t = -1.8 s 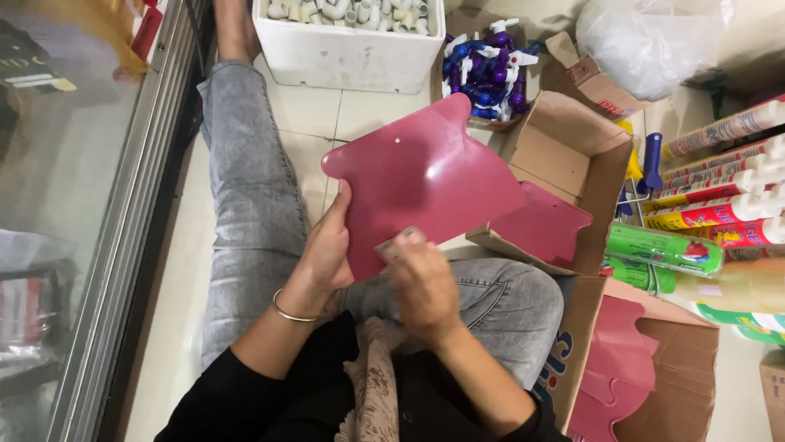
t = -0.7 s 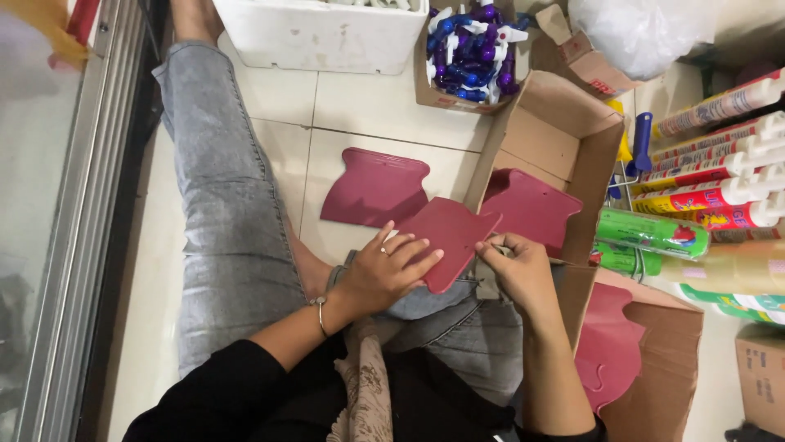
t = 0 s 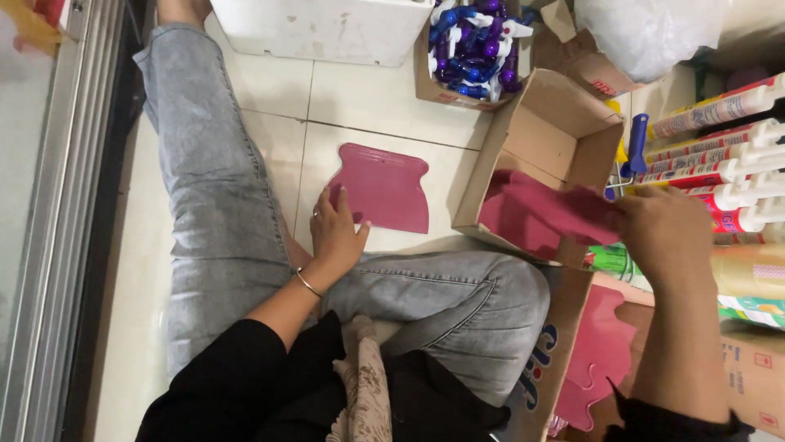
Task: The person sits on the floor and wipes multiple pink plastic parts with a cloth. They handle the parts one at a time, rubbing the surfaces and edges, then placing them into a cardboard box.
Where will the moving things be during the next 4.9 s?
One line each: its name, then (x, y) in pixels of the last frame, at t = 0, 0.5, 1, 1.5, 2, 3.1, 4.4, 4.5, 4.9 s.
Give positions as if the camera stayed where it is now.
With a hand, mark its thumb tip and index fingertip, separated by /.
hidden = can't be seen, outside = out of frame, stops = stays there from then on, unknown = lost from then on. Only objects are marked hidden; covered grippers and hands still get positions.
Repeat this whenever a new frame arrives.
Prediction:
grey-beige cloth: hidden hidden (429, 239) (444, 219) (428, 187) (489, 187) (391, 239) (391, 248) (517, 244)
pink plastic scraper: (564, 214) (534, 214) (553, 223) stops
pink plastic scraper: (380, 189) (380, 189) (380, 189) (388, 189) (418, 206) (424, 214) (428, 185) (418, 182) (419, 192)
left hand: (369, 222)/(341, 187) (362, 225)/(335, 188) (363, 211)/(328, 189) (391, 204)/(368, 186) (387, 249)/(389, 196) (390, 264)/(396, 204) (350, 190)/(364, 173) (350, 188)/(366, 168) (351, 195)/(362, 176)
right hand: (612, 214)/(616, 215) (570, 194)/(570, 184) (417, 220)/(419, 216) (460, 188)/(444, 188) (426, 204)/(428, 156) (493, 195)/(512, 155) (368, 279)/(369, 248) (383, 276)/(379, 250) (558, 220)/(531, 198)

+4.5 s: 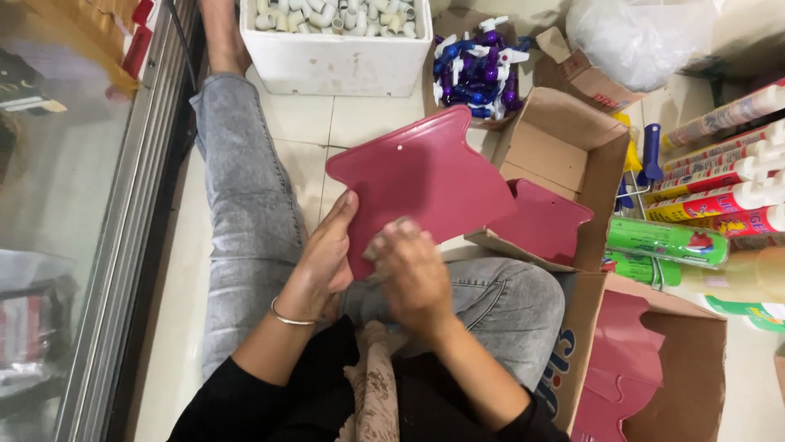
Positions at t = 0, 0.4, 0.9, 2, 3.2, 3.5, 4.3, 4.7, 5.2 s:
grey-beige cloth: (388, 242) (510, 240) (393, 262) (386, 214) (430, 199) (459, 208) (370, 249) (510, 232) (548, 280)
pink plastic scraper: (417, 188) (418, 197) (437, 203) (444, 226) (428, 200) (424, 202) (418, 170) (411, 181) (503, 223)
left hand: (353, 192)/(370, 177) (354, 198)/(367, 185) (377, 209)/(392, 201) (371, 222)/(411, 227) (360, 204)/(403, 199) (361, 203)/(404, 198) (342, 201)/(383, 196) (334, 194)/(369, 183) (460, 290)/(473, 255)
right hand: (381, 268)/(376, 243) (546, 215)/(520, 197) (394, 281)/(384, 262) (381, 239)/(383, 195) (424, 221)/(435, 181) (451, 216)/(465, 182) (366, 273)/(362, 251) (544, 218)/(531, 206) (537, 234)/(543, 243)

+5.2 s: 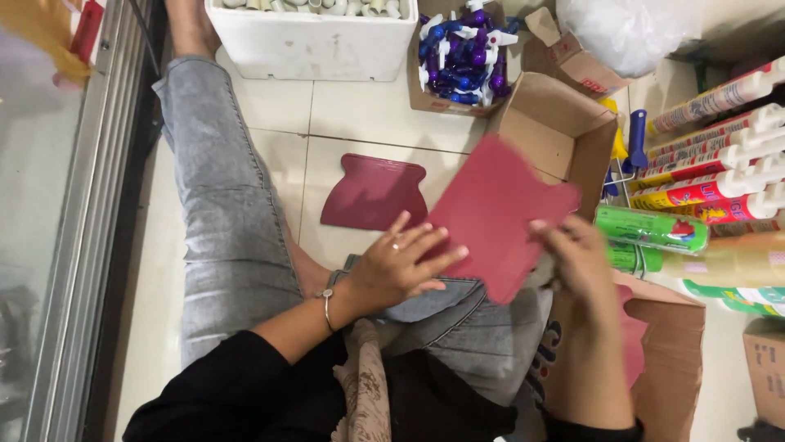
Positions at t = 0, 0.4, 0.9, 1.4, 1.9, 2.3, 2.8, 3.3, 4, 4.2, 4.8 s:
grey-beige cloth: (540, 273) hidden hidden hidden (449, 238) (418, 205) (384, 215) (365, 231) (446, 202) (376, 230) (348, 254)
pink plastic scraper: (497, 219) (559, 210) (532, 209) (516, 209) (534, 217) stops
pink plastic scraper: (374, 193) (374, 193) (374, 193) (374, 193) (384, 208) (409, 213) (412, 227) (423, 248) (412, 242) (412, 225) (405, 209)
left hand: (452, 287)/(465, 251) (361, 218)/(335, 185) (359, 226)/(331, 191) (356, 227)/(329, 194) (363, 214)/(355, 212) (382, 240)/(392, 212) (377, 260)/(399, 233) (367, 273)/(392, 246) (383, 247)/(401, 225) (367, 222)/(384, 208) (345, 212)/(378, 234)
right hand: (529, 226)/(535, 235) (590, 207)/(599, 207) (561, 190)/(569, 174) (527, 214)/(531, 177) (462, 207)/(443, 204) (402, 206)/(435, 179) (374, 222)/(383, 177) (368, 243)/(354, 205) (450, 202)/(459, 167) (372, 247)/(375, 210) (342, 284)/(340, 249)

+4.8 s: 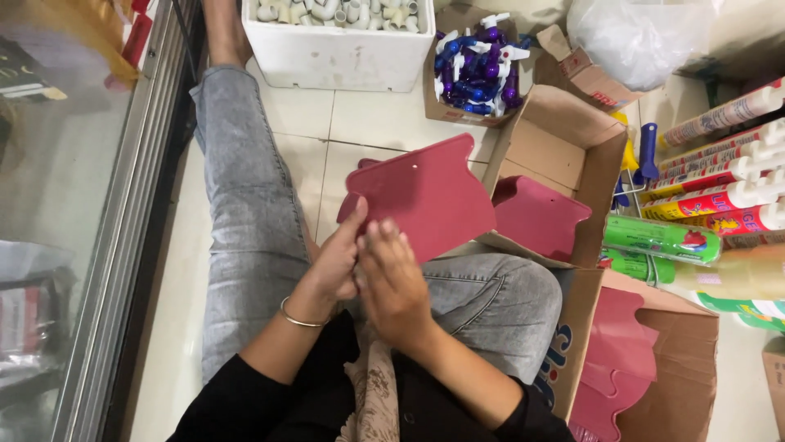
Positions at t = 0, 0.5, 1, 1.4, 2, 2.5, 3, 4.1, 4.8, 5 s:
grey-beige cloth: (364, 246) (414, 225) (481, 219) (480, 265) (460, 226) (452, 199) (455, 201) (424, 223) (469, 208) (403, 238)
pink plastic scraper: (420, 203) (420, 203) (396, 203) (432, 211) (409, 219) (417, 239) (416, 243) (425, 241) (420, 248) (436, 234)
left hand: (362, 209)/(392, 230) (371, 195)/(406, 202) (347, 193)/(373, 184) (384, 201)/(388, 199) (372, 217)/(379, 217) (377, 246)/(398, 226) (371, 243)/(397, 231) (376, 249)/(406, 237) (380, 253)/(407, 233) (391, 234)/(415, 217)
right hand: (357, 274)/(357, 241) (410, 239)/(416, 212) (492, 209)/(490, 184) (475, 232)/(482, 217) (454, 218)/(463, 194) (456, 204)/(462, 166) (460, 201)/(466, 166) (427, 221)/(433, 186) (477, 207)/(483, 172) (405, 246)/(401, 221)

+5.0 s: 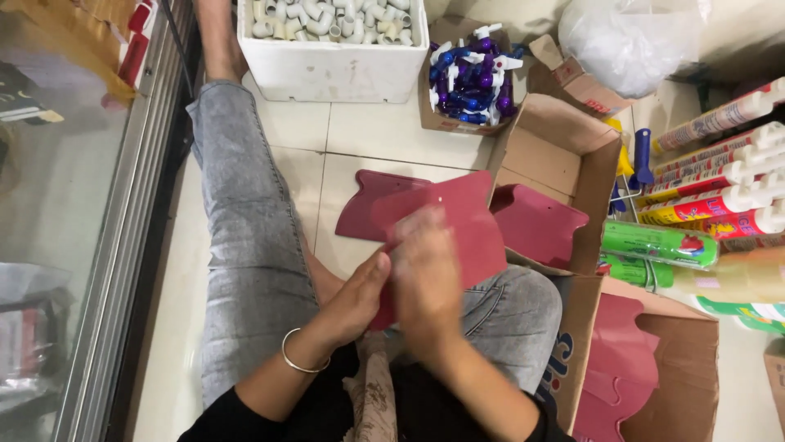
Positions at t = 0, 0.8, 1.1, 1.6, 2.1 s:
grey-beige cloth: (402, 247) (435, 238) (379, 247) (424, 295) (444, 197)
pink plastic scraper: (435, 243) (409, 214) (417, 198) (388, 193) (390, 217)
left hand: (390, 244)/(415, 225) (357, 217)/(392, 208) (362, 210)/(392, 210) (336, 191)/(354, 189) (340, 232)/(359, 225)
right hand: (405, 256)/(401, 230) (449, 224)/(447, 203) (384, 266)/(376, 247) (427, 263)/(414, 255) (446, 197)/(448, 168)

